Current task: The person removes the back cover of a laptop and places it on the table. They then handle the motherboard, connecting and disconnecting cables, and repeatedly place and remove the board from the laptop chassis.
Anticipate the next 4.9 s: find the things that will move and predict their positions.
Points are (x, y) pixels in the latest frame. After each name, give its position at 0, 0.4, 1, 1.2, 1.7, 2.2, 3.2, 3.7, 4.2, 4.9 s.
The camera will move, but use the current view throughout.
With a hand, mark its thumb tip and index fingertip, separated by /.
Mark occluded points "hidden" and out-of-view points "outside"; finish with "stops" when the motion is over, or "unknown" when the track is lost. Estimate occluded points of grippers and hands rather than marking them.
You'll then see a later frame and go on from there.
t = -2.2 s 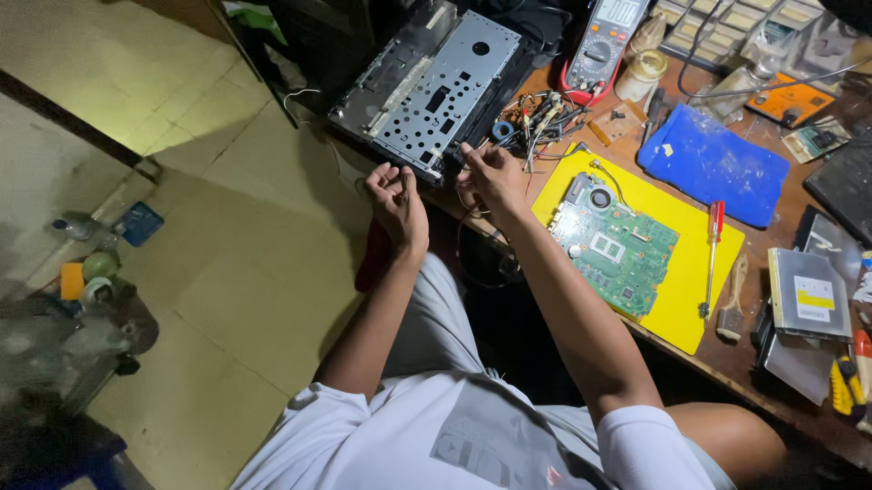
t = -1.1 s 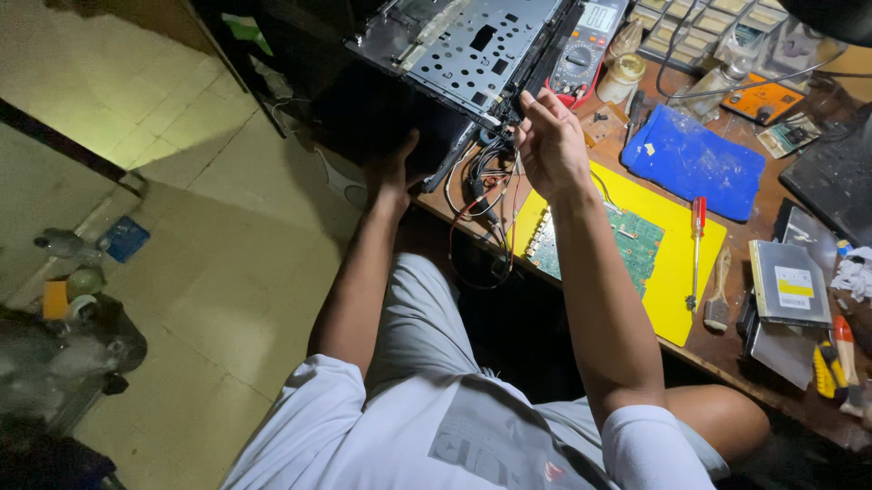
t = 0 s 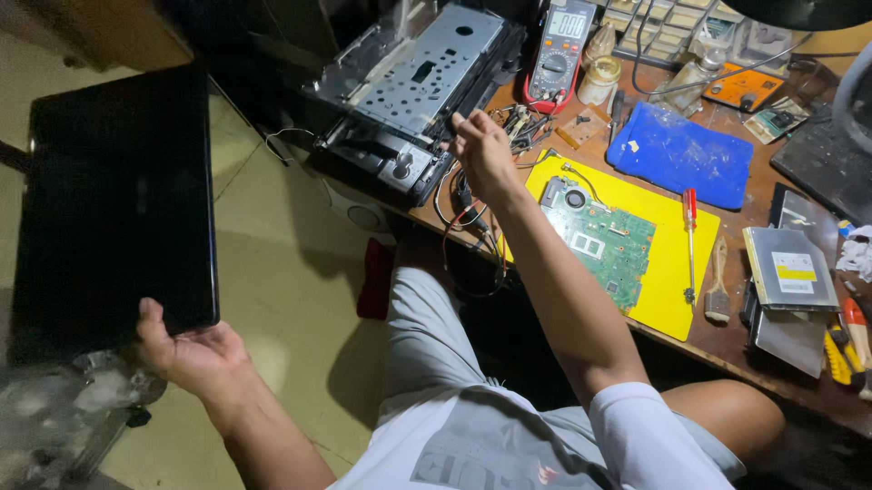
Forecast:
black ASUS laptop: (117, 215) (212, 194) (441, 136) (496, 144) (535, 161) (584, 202) (606, 217) (599, 219) (682, 212) (608, 216)
green laptop motherboard: (595, 242) (595, 242) (595, 242) (594, 240) (609, 246) (778, 377) (777, 362) (695, 285) (591, 201) (552, 287)
laptop cover with perforated metal plate: (420, 75) (412, 112) stops
left hand: (150, 303)/(151, 301) (239, 294)/(226, 286) (427, 243)/(418, 217) (460, 203)/(455, 194) (493, 211)/(479, 199) (507, 223)/(508, 220) (531, 197)/(501, 194) (532, 208)/(517, 178) (530, 184)/(499, 186) (513, 286)/(512, 264)
right hand: (457, 117)/(464, 125) (431, 155)/(430, 154) (594, 205)/(634, 205) (593, 261)/(656, 262) (661, 252)/(675, 251) outside (865, 422)/outside (769, 320)/(771, 322) (683, 242)/(655, 224) (607, 301)/(605, 266)

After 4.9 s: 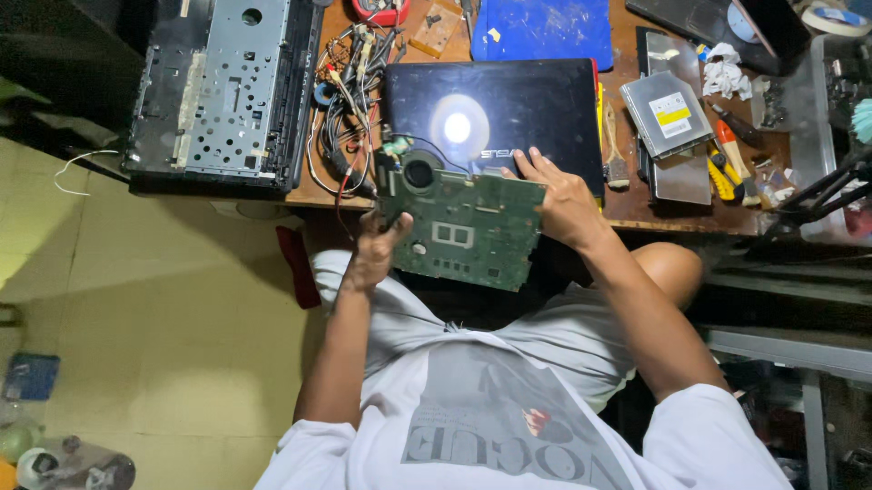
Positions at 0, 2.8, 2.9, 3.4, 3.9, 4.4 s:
black ASUS laptop: (490, 122) (493, 107) (494, 45) stops
green laptop motherboard: (458, 226) (475, 225) (473, 213) (494, 190) (503, 163) (501, 152)
left hand: (427, 231)/(417, 208) (439, 198)/(415, 212) (431, 186)/(412, 204) (429, 174)/(429, 191) (435, 119)/(451, 114) (432, 106)/(435, 103)
right hand: (519, 207)/(506, 175) (582, 11)/(578, 10) (542, 13)/outside (571, 135)/(567, 123) (585, 128)/(569, 120) (646, 99)/(634, 78)

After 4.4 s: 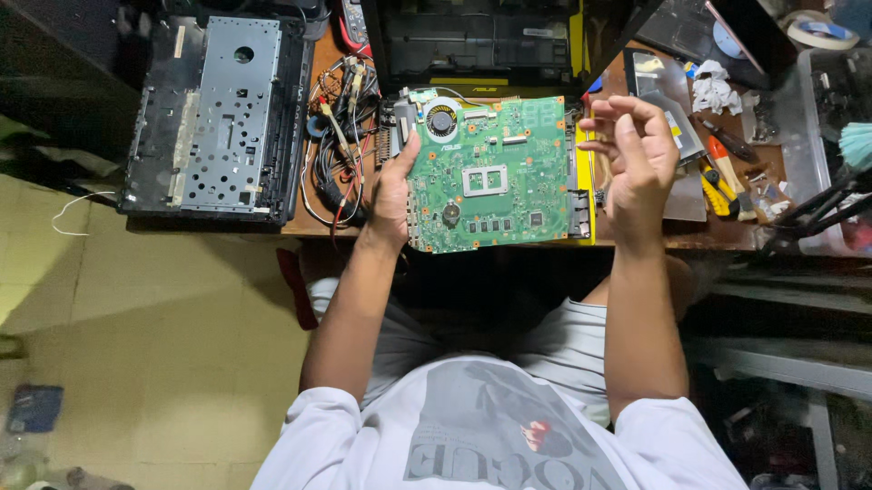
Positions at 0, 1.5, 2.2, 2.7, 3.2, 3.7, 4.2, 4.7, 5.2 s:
green laptop motherboard: (488, 174) (501, 158) (499, 163) (497, 165) (498, 173) (497, 176) (492, 185) (490, 191) (490, 195)
left hand: (416, 134)/(422, 128) (455, 203)/(439, 167) (447, 195)/(436, 168) (459, 193)/(415, 169) (456, 193)/(451, 163) (456, 209)/(411, 184) (446, 229)/(433, 196) (437, 232)/(427, 201) (434, 235)/(424, 204)
right hand: (626, 121)/(613, 101) (562, 132)/(548, 143) (549, 158)/(548, 152) (525, 207)/(500, 178) (512, 225)/(484, 195) (518, 232)/(504, 214) (570, 188)/(577, 191) (558, 183)/(581, 174) (544, 187)/(587, 158)

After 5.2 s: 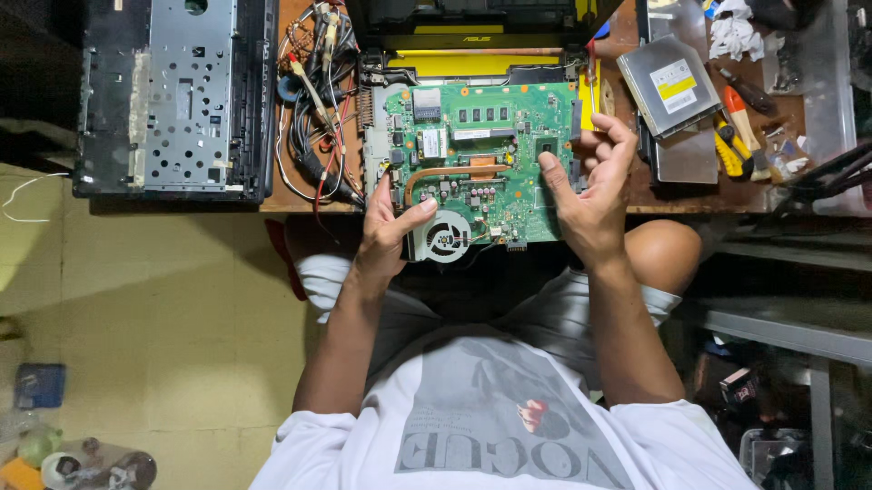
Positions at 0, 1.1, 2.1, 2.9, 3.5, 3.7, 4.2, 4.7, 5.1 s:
green laptop motherboard: (482, 165) (493, 170) (484, 158) (465, 151) (528, 180) (589, 269) (514, 220) (497, 219) (492, 214)
left hand: (423, 209)/(411, 174) (439, 212)/(428, 171) (429, 204)/(417, 173) (430, 194)/(414, 165) (469, 250)/(460, 218) (495, 291)/(557, 329) (396, 182)/(416, 164) (405, 164)/(418, 158) (415, 155)/(425, 145)
right hand: (542, 155)/(591, 120) (543, 155)/(550, 134) (568, 169)/(557, 153) (517, 251)/(500, 237) (627, 194)/(532, 207) (647, 217)/(611, 196) (603, 217)/(587, 190) (572, 178)/(546, 172) (568, 157)/(530, 153)

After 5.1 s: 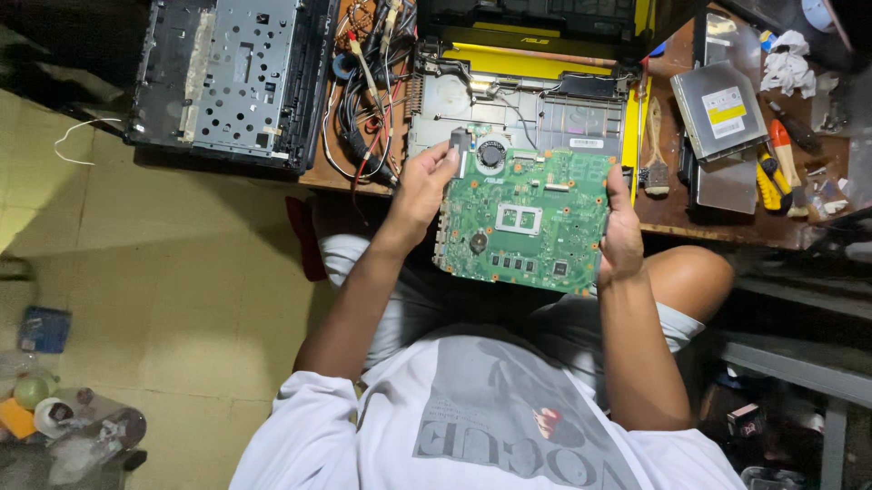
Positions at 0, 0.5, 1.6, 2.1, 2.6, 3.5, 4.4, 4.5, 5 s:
green laptop motherboard: (523, 218) (495, 143) (482, 153) (484, 135) stops
left hand: (458, 149)/(468, 141) (409, 114)/(409, 93) (460, 57)/(462, 65) (454, 29)/(449, 22) (449, 58)/(463, 41) (458, 93)/(484, 71) (478, 61)/(487, 74) (494, 63)/(493, 72) (481, 69)/(491, 73)
right hand: (610, 170)/(571, 161) (584, 82)/(550, 82) (564, 102)/(556, 100) (555, 77)/(550, 88) (539, 101)/(553, 86) (503, 61)/(512, 56) (505, 78)/(509, 91) (505, 80)/(508, 89) (516, 78)/(509, 81)

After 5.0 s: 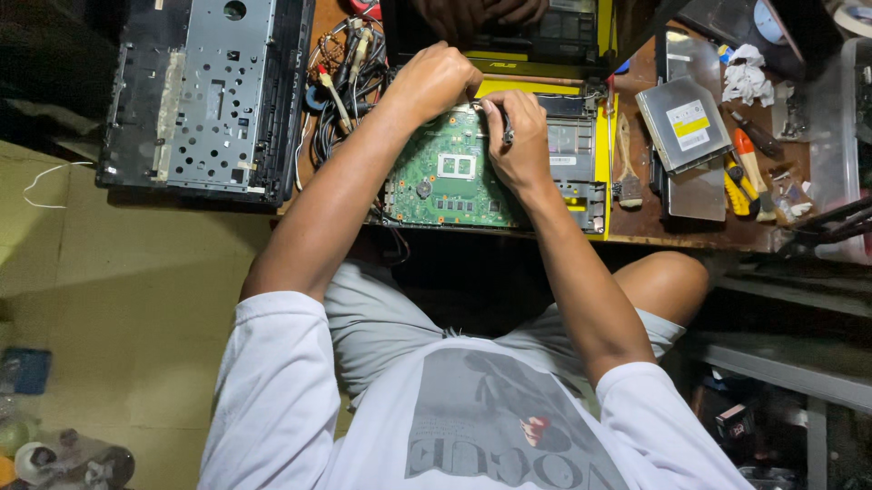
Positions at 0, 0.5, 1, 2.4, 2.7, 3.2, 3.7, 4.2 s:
left hand: (455, 94)/(466, 98) (462, 93)/(462, 98) (462, 88)/(470, 84) (400, 115)/(391, 113) (401, 121)/(389, 115) (400, 119)/(389, 115) (403, 121)/(388, 115) (416, 120)/(388, 114)
right hand: (488, 105)/(482, 107) (484, 106)/(481, 111) (472, 105)/(473, 102) (485, 141)/(524, 124) (489, 142)/(527, 125) (463, 101)/(471, 103) (455, 96)/(461, 93) (457, 98)/(458, 102)

